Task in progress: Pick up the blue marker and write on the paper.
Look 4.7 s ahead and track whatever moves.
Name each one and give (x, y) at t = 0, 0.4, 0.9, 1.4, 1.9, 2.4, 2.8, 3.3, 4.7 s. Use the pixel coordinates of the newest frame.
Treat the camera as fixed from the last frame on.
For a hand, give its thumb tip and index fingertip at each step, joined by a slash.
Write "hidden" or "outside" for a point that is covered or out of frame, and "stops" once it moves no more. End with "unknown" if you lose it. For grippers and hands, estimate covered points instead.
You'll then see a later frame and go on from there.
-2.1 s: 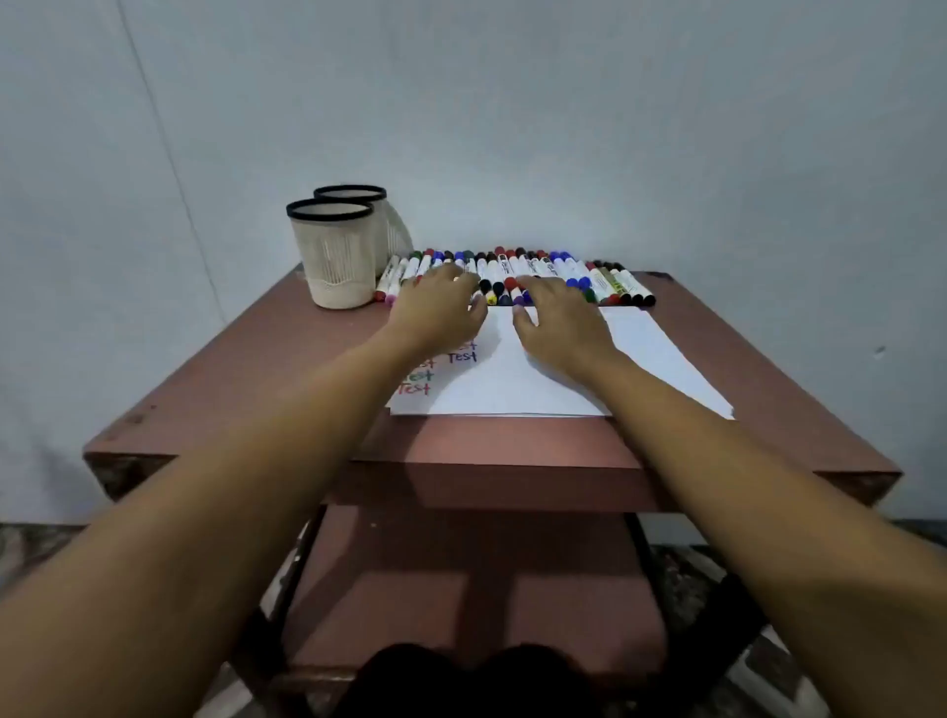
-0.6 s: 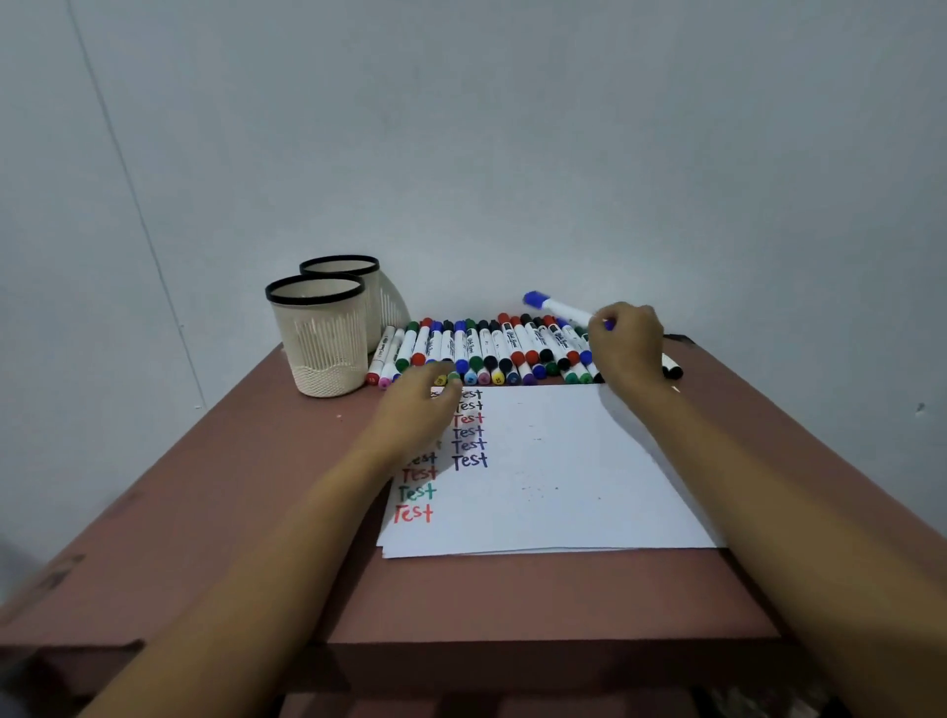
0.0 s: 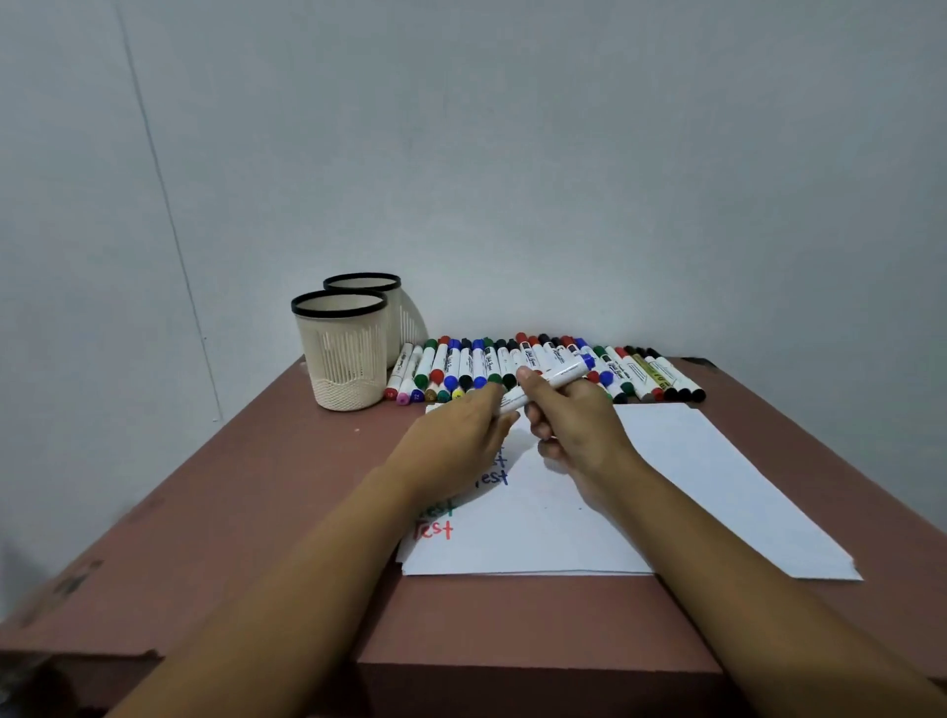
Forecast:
blue whiteboard marker: (539, 385) (534, 379) (567, 390) (542, 414) (532, 423) (536, 421) (537, 420) (539, 419) (568, 405)
left hand: (517, 405)/(504, 401) (527, 403)/(502, 376) (426, 387)/(429, 374) (450, 387)/(441, 386) (446, 374)/(434, 358) (439, 377)/(434, 378) (440, 375)/(425, 374) (439, 378)/(427, 377) (438, 367)/(433, 353)
right hand: (517, 367)/(527, 405) (522, 362)/(522, 393) (513, 408)/(529, 400) (485, 438)/(504, 444) (483, 444)/(510, 448) (486, 439)/(510, 452) (489, 438)/(514, 447) (494, 431)/(521, 430) (521, 406)/(539, 421)

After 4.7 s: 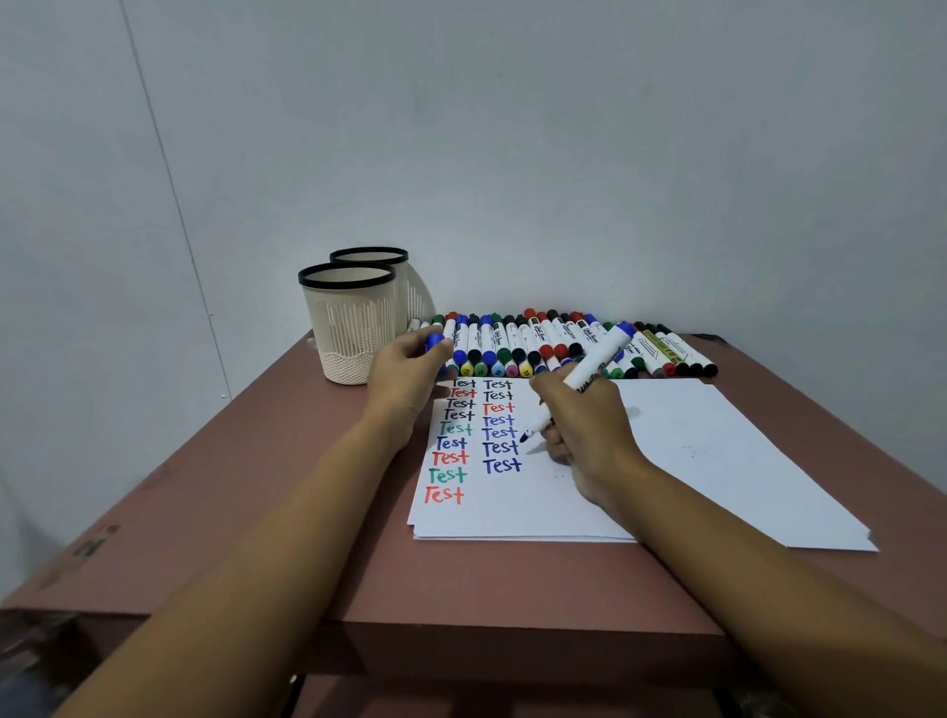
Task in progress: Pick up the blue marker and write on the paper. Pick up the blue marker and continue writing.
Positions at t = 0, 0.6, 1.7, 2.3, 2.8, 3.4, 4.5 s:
blue whiteboard marker: (580, 376) (609, 341) (557, 357) (495, 302) (358, 227) hidden (358, 260)
left hand: (447, 339)/(442, 326) (505, 377)/(512, 359) (513, 366)/(520, 368) (462, 290)/(459, 289) (335, 206)/(339, 197) (421, 229)/(426, 217) (446, 389)/(453, 384)
right hand: (531, 378)/(550, 392) (571, 336)/(572, 346) (534, 342)/(531, 369) (553, 359)/(547, 395) (536, 394)/(535, 386) (537, 395)/(536, 387) (630, 348)/(639, 342)

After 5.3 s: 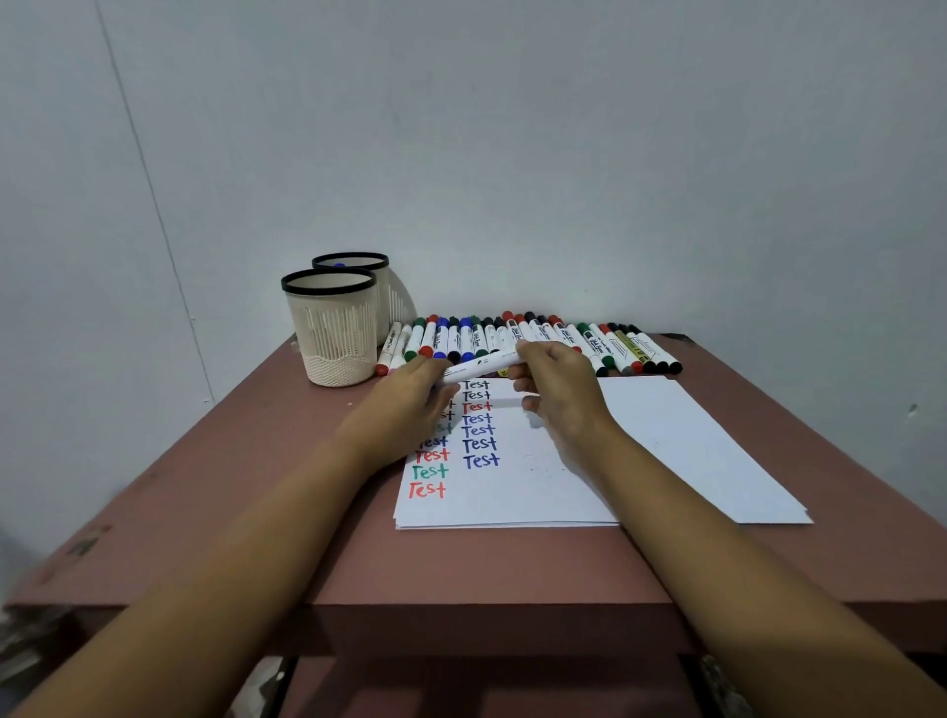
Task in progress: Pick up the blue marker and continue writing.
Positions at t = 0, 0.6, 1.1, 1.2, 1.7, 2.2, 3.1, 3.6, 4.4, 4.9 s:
blue whiteboard marker: (485, 363) (492, 357) (534, 355) (539, 356) (508, 393) (504, 394) (503, 399) (509, 393) (519, 392) (548, 364)
left hand: (457, 381)/(455, 356) (474, 381)/(463, 375) (404, 350)/(413, 356) (392, 358)/(404, 361) (424, 369)/(402, 365) (425, 369)/(403, 363) (428, 370)/(408, 364) (428, 372)/(408, 365) (429, 372)/(409, 365) (432, 357)/(430, 357)
right hand: (517, 342)/(508, 354) (493, 344)/(488, 358) (529, 337)/(531, 346) (509, 352)/(519, 353) (465, 410)/(485, 411) (464, 413)/(481, 413) (464, 413)/(482, 420) (474, 405)/(493, 417) (486, 401)/(504, 414) (501, 355)/(522, 380)

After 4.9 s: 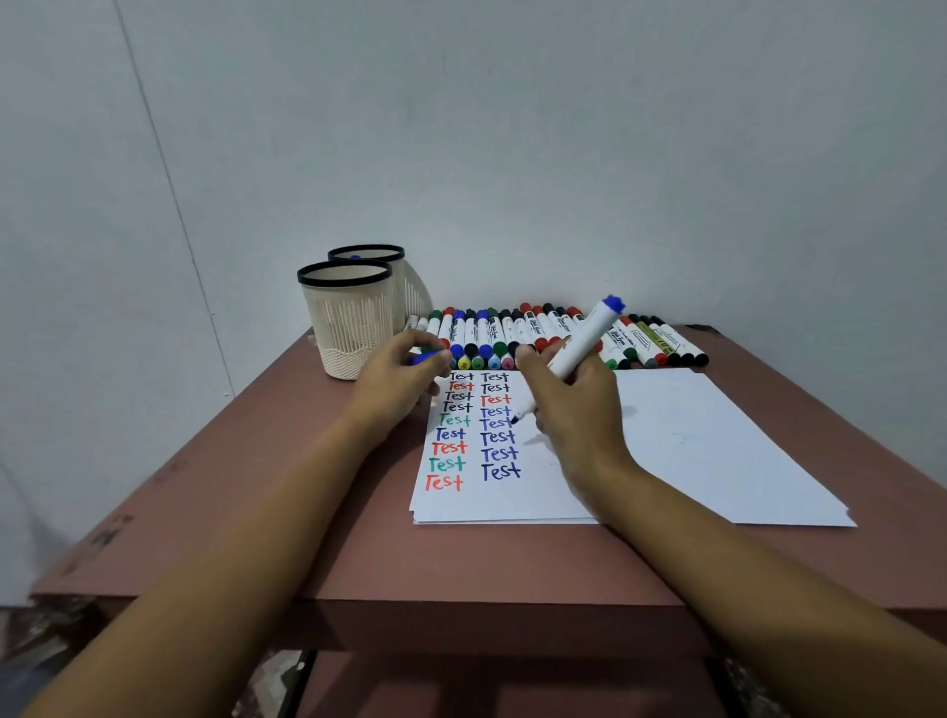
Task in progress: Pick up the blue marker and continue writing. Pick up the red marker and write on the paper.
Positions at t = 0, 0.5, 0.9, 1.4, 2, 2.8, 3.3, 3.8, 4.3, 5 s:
blue whiteboard marker: (570, 355) (577, 344) (551, 348) (546, 346) (507, 325) (354, 222) (368, 238) (382, 253) stops
red whiteboard marker: (595, 328) (595, 328) (595, 328) (595, 328) (595, 328) (595, 328) (595, 328) (595, 328) (575, 322) (547, 314)
left hand: (449, 349)/(447, 349) (476, 363)/(477, 346) (491, 375)/(496, 358) (497, 366)/(498, 356) (469, 334)/(464, 327) (340, 204)/(333, 182) (392, 199)/(398, 195) (454, 381)/(455, 370) (452, 385)/(455, 373) (447, 364)/(448, 331)
right hand: (520, 345)/(543, 371) (546, 337)/(537, 346) (528, 337)/(526, 346) (523, 333)/(520, 350) (577, 309)/(544, 334) (519, 386)/(517, 380) (519, 393)/(516, 379) (547, 367)/(553, 397) (605, 341)/(610, 337) (594, 321)/(587, 335)

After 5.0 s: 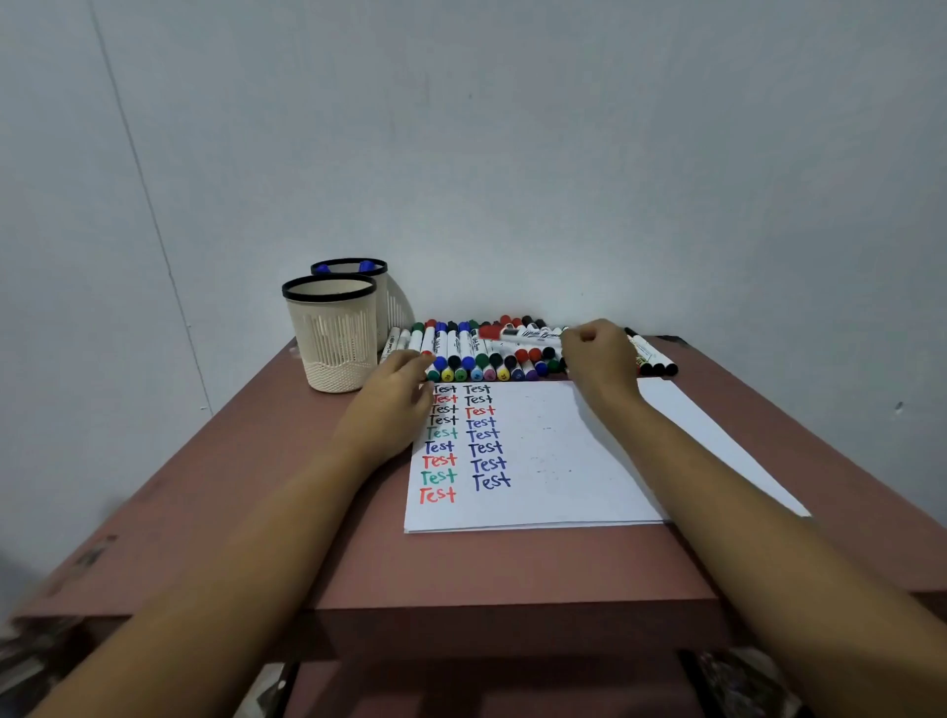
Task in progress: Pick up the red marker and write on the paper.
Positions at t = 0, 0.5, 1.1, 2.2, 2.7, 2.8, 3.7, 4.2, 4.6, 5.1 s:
red whiteboard marker: (533, 333) (502, 376) (514, 381) (508, 407) (490, 431) (492, 431) stops
left hand: (432, 376)/(433, 345) (465, 387)/(465, 372) (481, 388)/(476, 377) (435, 377)/(421, 349) (440, 374)/(431, 362) (440, 375)/(428, 362) (443, 382)/(429, 368) stops
right hand: (572, 334)/(566, 348) (493, 357)/(489, 380) (492, 356)/(489, 379) (468, 384)/(488, 401) (462, 432)/(487, 444) (462, 433)/(487, 442) (463, 431)/(483, 444) (471, 420)/(493, 436) (472, 420)/(492, 437) (488, 409)/(507, 430)

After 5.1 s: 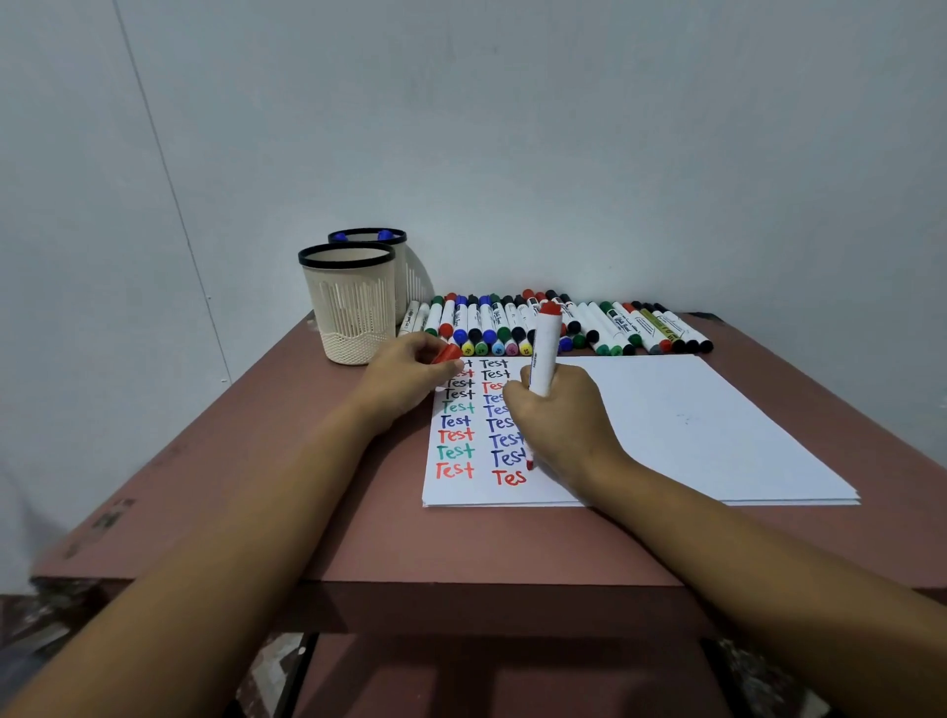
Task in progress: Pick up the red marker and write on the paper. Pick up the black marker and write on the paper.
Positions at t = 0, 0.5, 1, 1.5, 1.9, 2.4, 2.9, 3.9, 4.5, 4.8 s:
red whiteboard marker: (542, 378) (535, 381) (585, 345) (592, 331) (556, 339) (551, 333) (557, 319) (363, 206) (382, 220) (394, 228)
left hand: (465, 356)/(452, 341) (465, 357)/(455, 343) (467, 344)/(458, 331) (498, 366)/(490, 340) (509, 377)/(505, 349) (513, 355)/(519, 352) (496, 333)/(506, 337) (350, 164)/(350, 160) (460, 221)/(466, 209) (463, 363)/(461, 355)
right hand: (511, 381)/(532, 402) (502, 387)/(523, 408) (538, 312)/(550, 368) (550, 321)/(553, 342) (514, 326)/(517, 359) (519, 316)/(530, 346) (523, 303)/(523, 333) (516, 380)/(514, 362) stops

